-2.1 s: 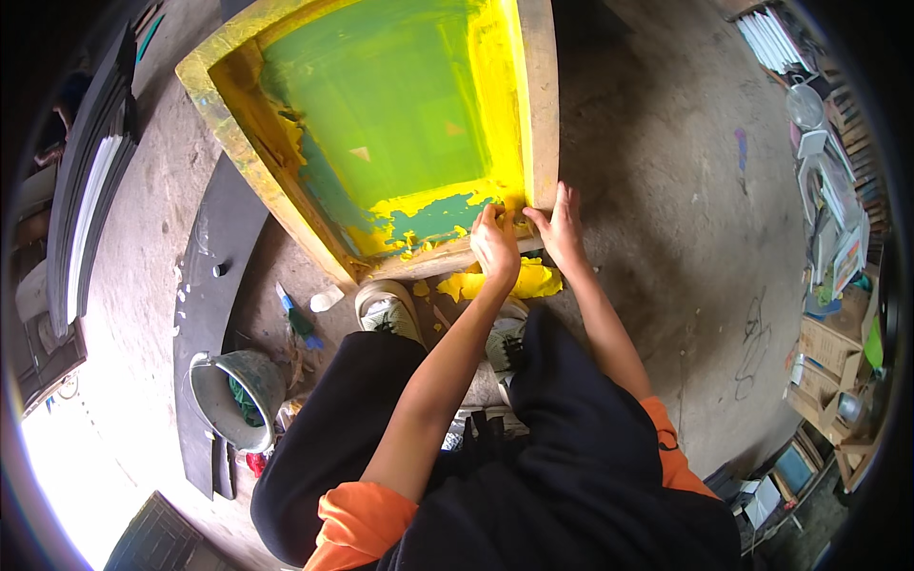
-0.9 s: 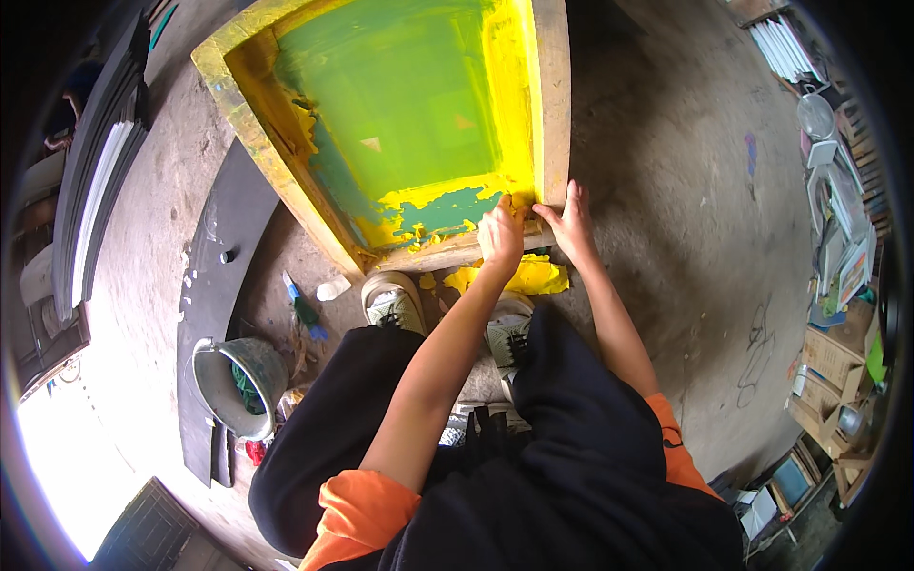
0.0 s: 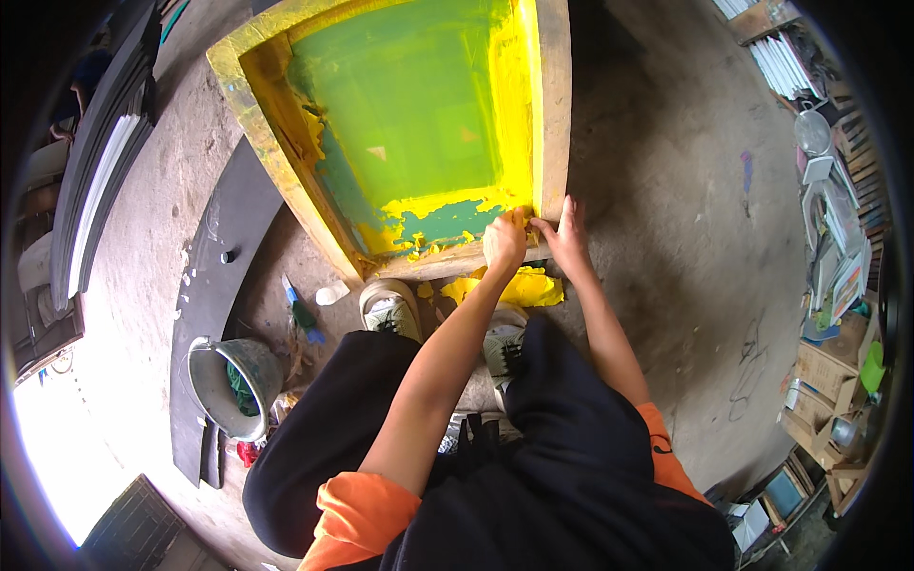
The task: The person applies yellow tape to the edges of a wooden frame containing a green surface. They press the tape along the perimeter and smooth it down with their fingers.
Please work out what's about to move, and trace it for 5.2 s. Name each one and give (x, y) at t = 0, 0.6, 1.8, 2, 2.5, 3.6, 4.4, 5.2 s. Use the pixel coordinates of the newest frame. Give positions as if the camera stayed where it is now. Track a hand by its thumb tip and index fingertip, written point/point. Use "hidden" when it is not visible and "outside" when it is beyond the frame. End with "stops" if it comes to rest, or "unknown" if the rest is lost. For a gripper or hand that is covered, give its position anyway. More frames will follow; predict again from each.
left hand: (522, 208)/(519, 224) (508, 214)/(513, 233) (514, 221)/(507, 225) (508, 203)/(511, 200) (510, 195)/(514, 206) (520, 204)/(512, 211) (438, 223)/(460, 200) (473, 212)/(499, 164)
right hand: (533, 220)/(568, 194) (534, 222)/(565, 194) (537, 228)/(572, 200) (532, 221)/(566, 194) (535, 221)/(565, 195) (534, 224)/(567, 196) (492, 208)/(522, 202) (528, 196)/(538, 201)

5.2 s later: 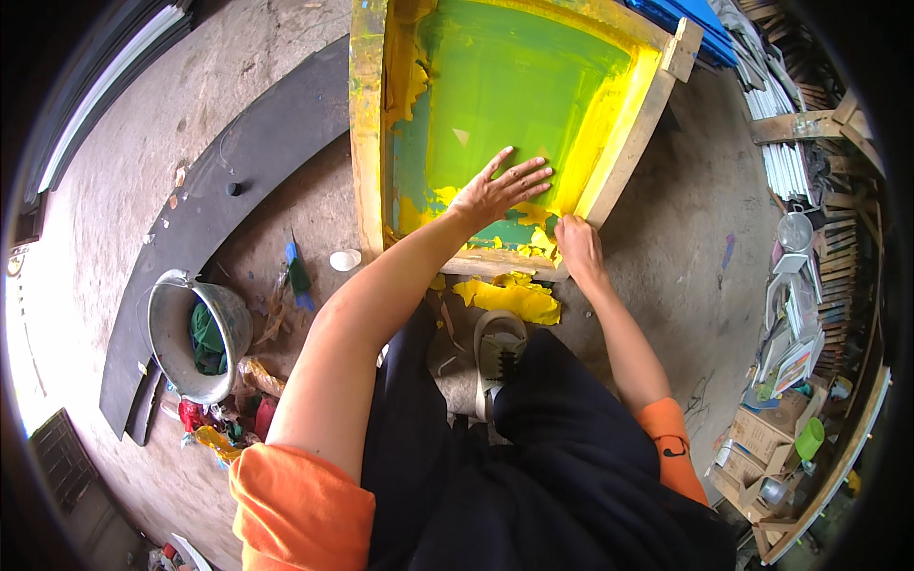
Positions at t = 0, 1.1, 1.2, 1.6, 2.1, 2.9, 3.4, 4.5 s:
left hand: (508, 222)/(551, 187) (494, 240)/(501, 218) (506, 236)/(510, 217) (505, 228)/(500, 223) (510, 216)/(505, 216) (508, 226)/(506, 219) (508, 236)/(506, 226) (514, 224)/(509, 218)
right hand: (560, 223)/(565, 230) (540, 234)/(542, 222) (541, 233)/(544, 221) (581, 223)/(590, 208) (579, 199)/(618, 193) stops

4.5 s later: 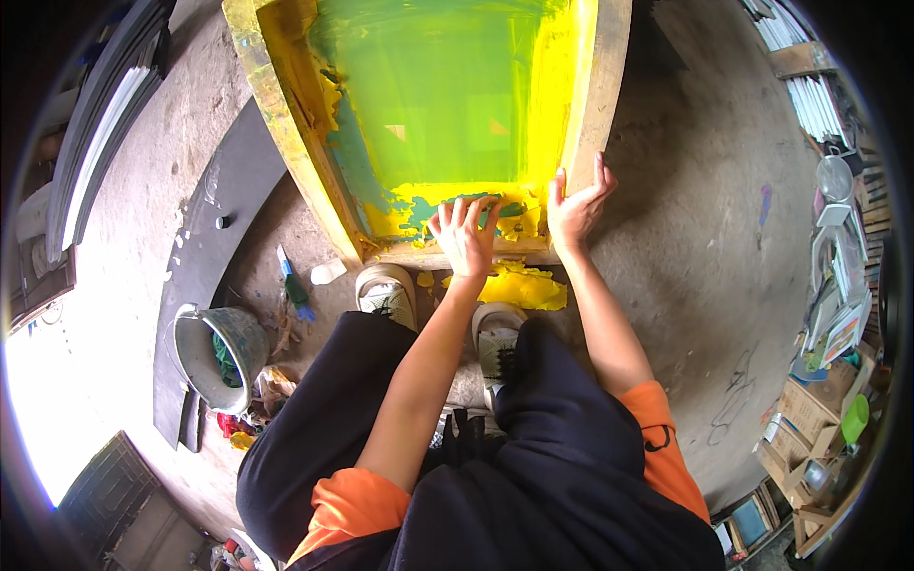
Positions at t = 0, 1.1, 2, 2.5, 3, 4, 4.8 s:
left hand: (496, 207)/(489, 201) (488, 201)/(500, 192) (480, 198)/(476, 192) (491, 196)/(491, 189) (449, 181)/(439, 178) (489, 195)/(480, 190) (463, 207)/(452, 198)
right hand: (562, 171)/(600, 155) (560, 171)/(596, 156) (559, 170)/(596, 156) (560, 172)/(596, 157) (559, 170)/(594, 155) (559, 172)/(594, 156) (517, 205)/(498, 188)

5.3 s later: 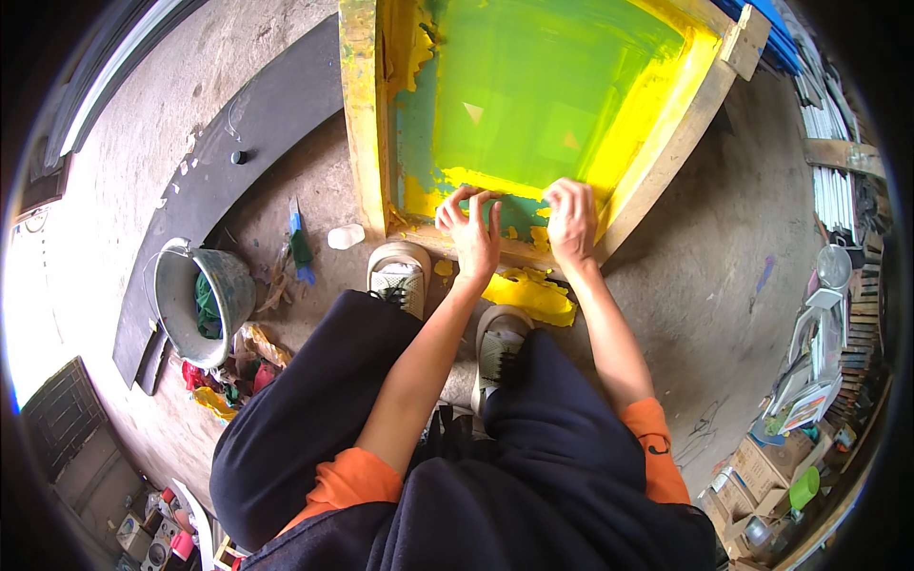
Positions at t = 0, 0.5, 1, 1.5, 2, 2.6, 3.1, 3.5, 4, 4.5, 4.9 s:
crumpled strip of yellow tape: (540, 234) (540, 234) (540, 234) (540, 234) (540, 234) (550, 237) (559, 240) stops
right hand: (556, 191)/(559, 188) (560, 220)/(565, 214) (553, 203)/(557, 199) (573, 217)/(575, 215) (541, 239)/(546, 222) (561, 207)/(590, 210) (572, 218)/(576, 232) (577, 228)/(582, 240) (575, 231)/(582, 239) (572, 231)/(577, 233) (569, 232)/(575, 234)

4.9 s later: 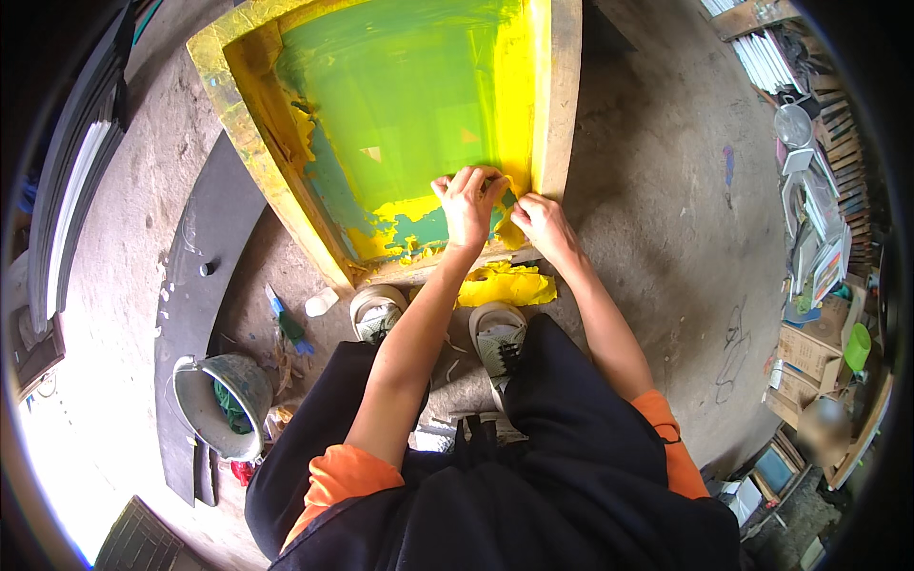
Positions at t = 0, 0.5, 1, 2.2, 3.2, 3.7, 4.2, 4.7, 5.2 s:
left hand: (504, 181)/(494, 179) (495, 179)/(482, 181) (435, 155)/(423, 160) (505, 190)/(500, 185) (433, 230)/(446, 221) (426, 253)/(426, 233) (422, 239)/(424, 227) (427, 238)/(426, 227) (431, 241)/(426, 228)
right hand: (514, 216)/(521, 215) (518, 209)/(523, 209) (513, 212)/(519, 209) (520, 203)/(521, 199) (523, 217)/(518, 205) (491, 225)/(514, 191) (497, 209)/(514, 186) (513, 180)/(512, 182) (472, 196)/(476, 195)

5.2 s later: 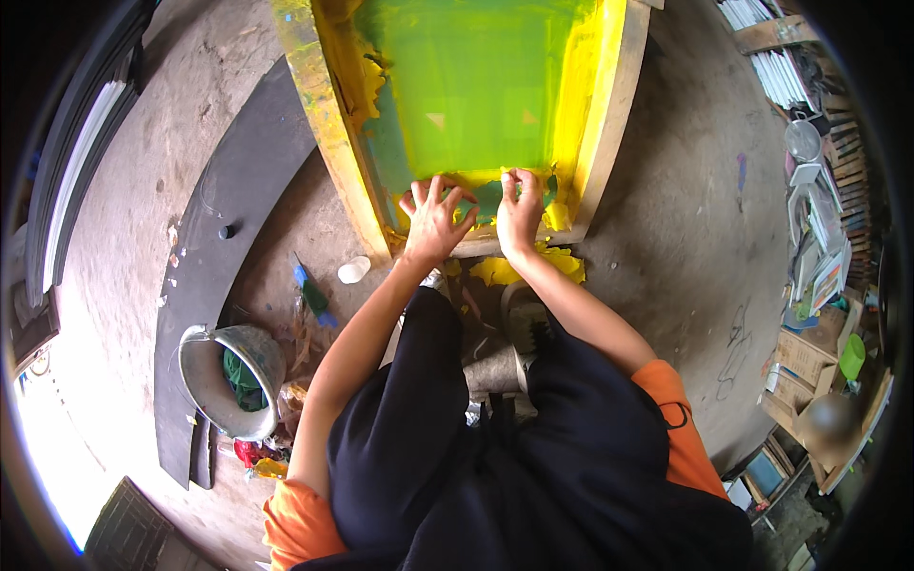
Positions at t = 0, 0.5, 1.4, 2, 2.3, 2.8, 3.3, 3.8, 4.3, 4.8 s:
right hand: (519, 174)/(521, 174) (562, 184)/(565, 173) (554, 171)/(560, 172) (563, 184)/(562, 178) (552, 199)/(554, 182) (546, 192)/(555, 186) (547, 189)/(550, 185) (555, 197)/(559, 189) (549, 193)/(553, 190) (555, 203)/(556, 190)

